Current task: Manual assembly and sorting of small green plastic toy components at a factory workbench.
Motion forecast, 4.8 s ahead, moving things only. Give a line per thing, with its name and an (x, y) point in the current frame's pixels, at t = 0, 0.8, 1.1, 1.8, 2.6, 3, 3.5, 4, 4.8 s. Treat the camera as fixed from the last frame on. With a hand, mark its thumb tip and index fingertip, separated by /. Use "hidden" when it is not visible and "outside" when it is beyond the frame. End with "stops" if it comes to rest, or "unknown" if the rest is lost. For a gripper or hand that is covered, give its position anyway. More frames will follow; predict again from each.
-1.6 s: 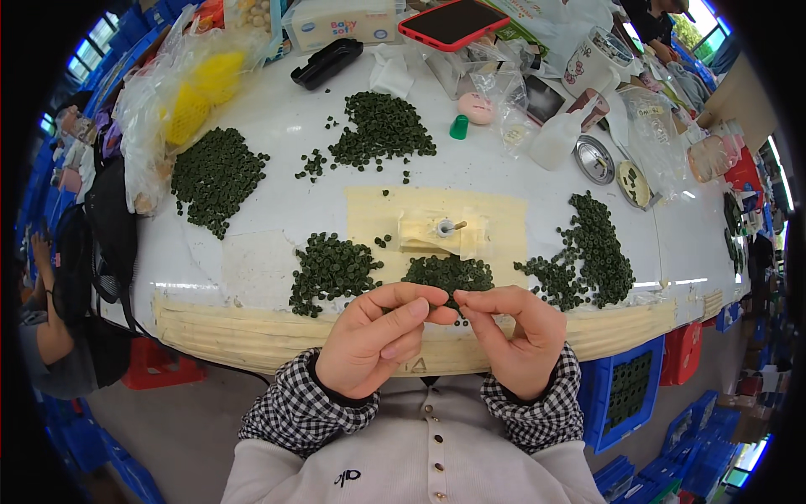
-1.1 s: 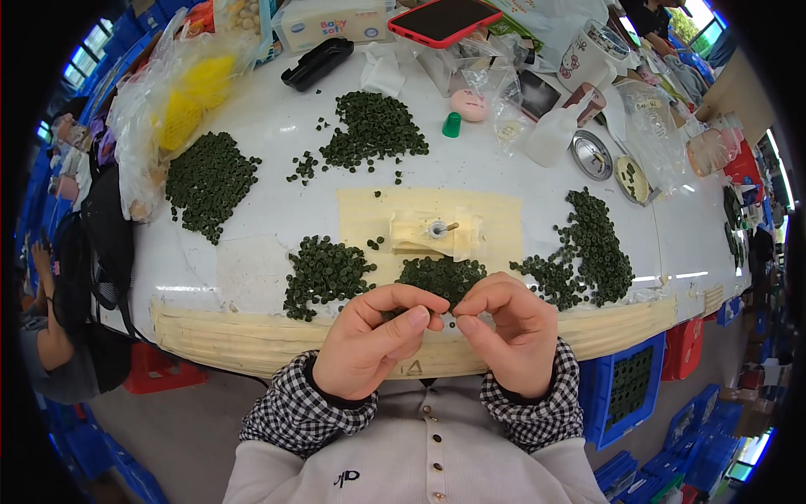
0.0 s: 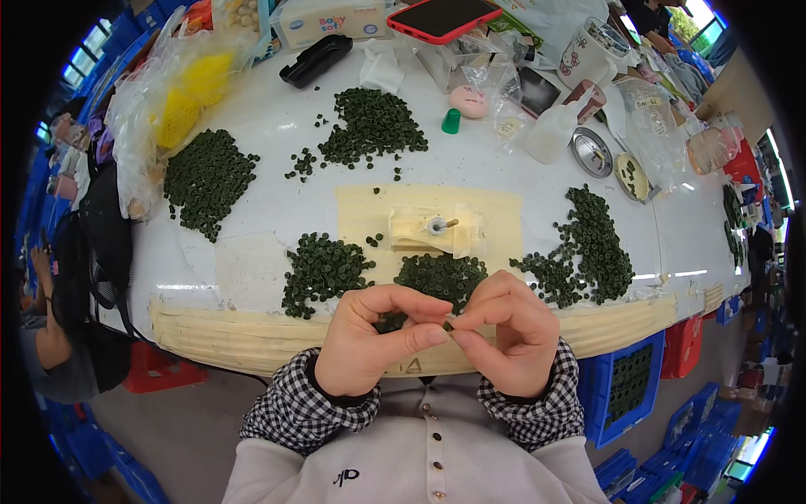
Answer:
handful of small green plastic caps: (389, 323) (381, 327) (383, 329) (318, 312) (372, 341) (371, 330) (371, 315) (368, 310) (385, 310)
left hand: (440, 327)/(444, 312) (428, 322)/(433, 315) (430, 325)/(434, 320) (316, 279)/(333, 256) (383, 281)/(420, 295) (392, 301)/(414, 312) (395, 319)/(402, 309) (396, 301)/(414, 284) (432, 319)/(435, 303)
right hand: (458, 332)/(458, 319) (452, 321)/(455, 312) (456, 325)/(454, 314) (460, 305)/(462, 295) (455, 306)/(459, 297) (468, 301)/(474, 292) (467, 303)/(471, 293) (471, 298)/(471, 285) (465, 313)/(461, 300)

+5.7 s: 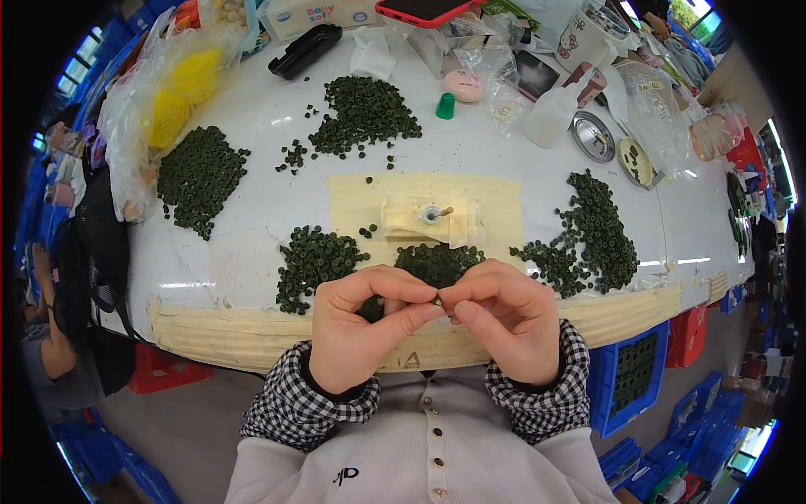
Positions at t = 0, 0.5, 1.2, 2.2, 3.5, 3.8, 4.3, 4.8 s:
handful of small green plastic caps: (371, 309) (379, 312) (386, 313) (380, 320) hidden hidden (248, 316) (364, 325)
small green plastic disc: (437, 299) (441, 313) (445, 328) (445, 311) hidden hidden hidden hidden
left hand: (430, 314)/(426, 296) (434, 329)/(435, 308) (429, 327)/(435, 317) (432, 322)/(437, 310) (292, 327)/(270, 324) (302, 299)/(279, 294) (231, 268)/(246, 260) (378, 307)/(399, 274)
right hand: (459, 314)/(448, 296) (456, 320)/(453, 308) (447, 334)/(456, 318) (459, 314)/(457, 299) (392, 355)/(370, 333) (357, 344)/(333, 303) (385, 333)/(362, 313) (435, 308)/(432, 293)

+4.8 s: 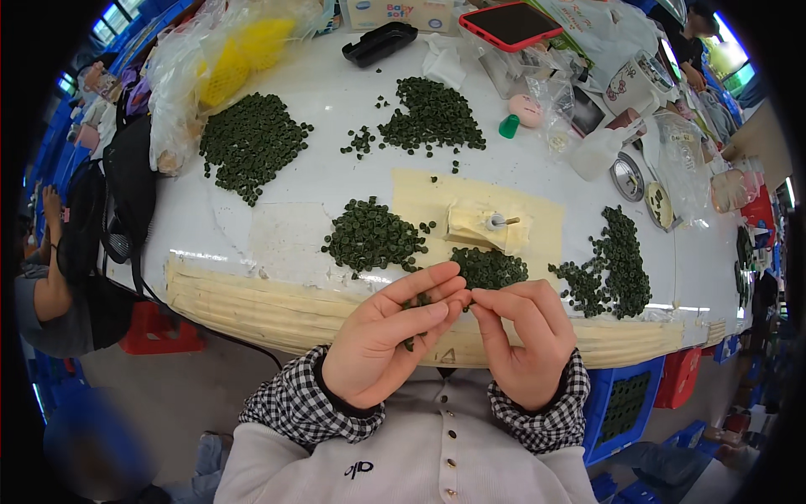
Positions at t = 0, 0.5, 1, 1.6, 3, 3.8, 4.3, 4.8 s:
handful of small green plastic caps: (413, 315) (398, 327) (401, 327) hidden (430, 311) (435, 305) (438, 308) (423, 314)
left hand: (432, 299)/(452, 272) (405, 273)/(448, 282) (408, 286)/(438, 290) (418, 308)/(441, 293) (468, 308)/(481, 302) (468, 303)/(486, 296) (472, 316)/(482, 307) (470, 317)/(475, 311)
right hand: (483, 308)/(487, 293) (506, 329)/(516, 323) (499, 326)/(505, 317) (500, 323)/(512, 314) (494, 310)/(498, 307) (496, 312)/(508, 305) (496, 326)/(508, 315) (491, 320)/(499, 311)

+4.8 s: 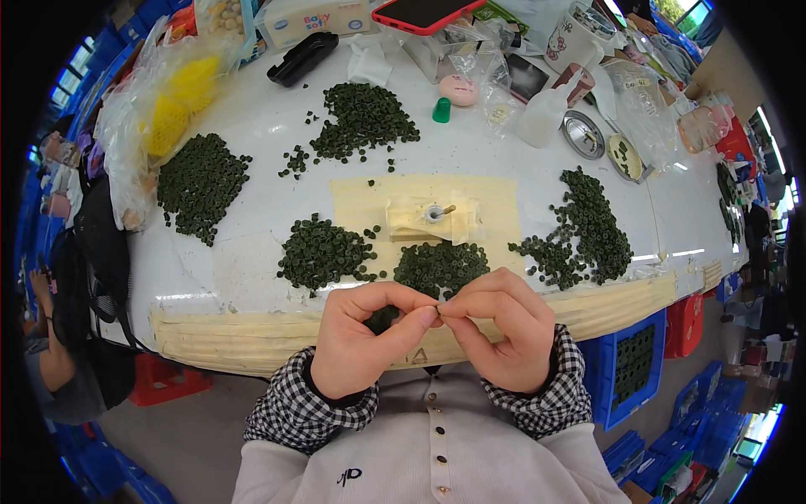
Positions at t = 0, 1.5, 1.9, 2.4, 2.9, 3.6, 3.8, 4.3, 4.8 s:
handful of small green plastic caps: (380, 320) (315, 327) (273, 322) (327, 316) (359, 328) hidden hidden hidden (387, 301)
small green plastic disc: (437, 311) (369, 281) hidden hidden hidden hidden hidden hidden hidden
left hand: (428, 315)/(435, 308) (357, 297)/(357, 285) (274, 275)/(288, 266) (321, 280)/(344, 272) (362, 284)/(390, 274) (403, 309)/(420, 301) (410, 307)/(425, 293) (404, 286)/(426, 277) (415, 299)/(427, 284)
right hand: (451, 315)/(454, 305) (482, 302)/(488, 289) (472, 307)/(480, 299) (477, 303)/(484, 293) (484, 301)/(477, 290) (475, 301)/(468, 286) (475, 301)/(473, 285) (458, 303)/(456, 289) (459, 298)/(457, 286)

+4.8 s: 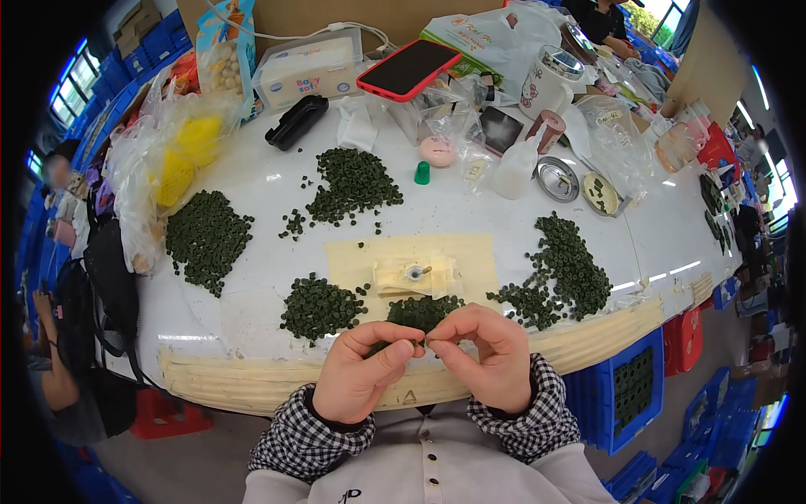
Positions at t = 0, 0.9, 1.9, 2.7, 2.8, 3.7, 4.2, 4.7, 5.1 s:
handful of small green plastic caps: (377, 349) hidden (373, 357) (371, 356) (372, 356) (374, 363) (306, 343) hidden hidden
small green plastic disc: (424, 341) (412, 341) (419, 349) (418, 344) (421, 346) (423, 353) (397, 358) (372, 362) (363, 339)
left hand: (401, 347)/(412, 334) (395, 341)/(403, 345) (410, 353)/(418, 348) (411, 351)/(417, 345) (412, 353)/(416, 347) (413, 359)/(417, 351) (339, 330)/(341, 328) (358, 370)/(349, 357) (361, 348)/(353, 341)
right hand: (441, 344)/(438, 334) (428, 354)/(423, 346) (428, 351)/(428, 342) (431, 347)/(429, 336) (431, 346)/(429, 335) (437, 350)/(432, 340) (448, 339)/(443, 328) (431, 348)/(429, 338) (429, 347)/(429, 338)

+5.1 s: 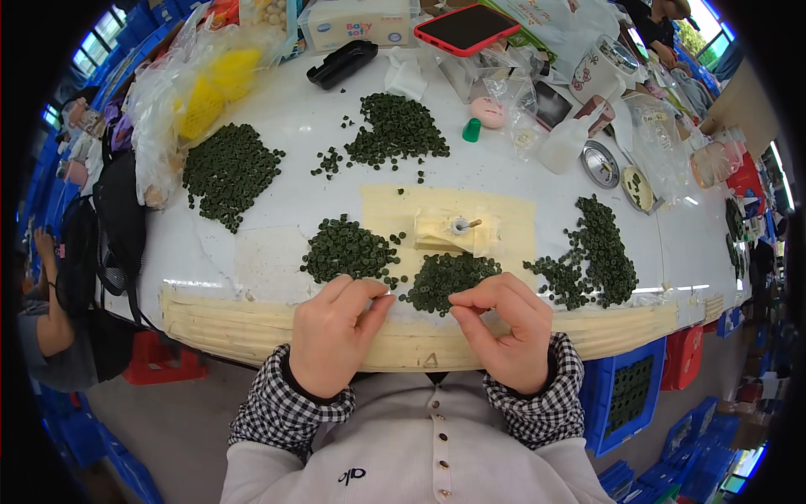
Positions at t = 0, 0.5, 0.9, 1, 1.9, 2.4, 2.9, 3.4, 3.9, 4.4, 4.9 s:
handful of small green plastic caps: hidden hidden hidden hidden (362, 326) (374, 315) (386, 304) (399, 293) (397, 303) (401, 301) (395, 307)
small green plastic disc: hidden hidden hidden hidden hidden hidden (469, 310) (463, 305) (455, 297) stops
left hand: (385, 302)/(379, 293) (377, 303)/(364, 293) (364, 299)/(349, 293) (361, 290)/(347, 286) (365, 284)/(393, 278) (379, 293)/(407, 281) (400, 302)/(419, 286) (424, 295)/(437, 276) (425, 301)/(444, 279) (429, 305)/(436, 286) (439, 318)/(441, 297)
right hand: (462, 309)/(464, 298) (416, 302)/(430, 295) (410, 295)/(415, 295) (402, 292)/(405, 291) (507, 311)/(512, 305) (473, 323)/(480, 315) (484, 316)/(485, 306) (477, 313)/(477, 294) (475, 311)/(468, 293) stops

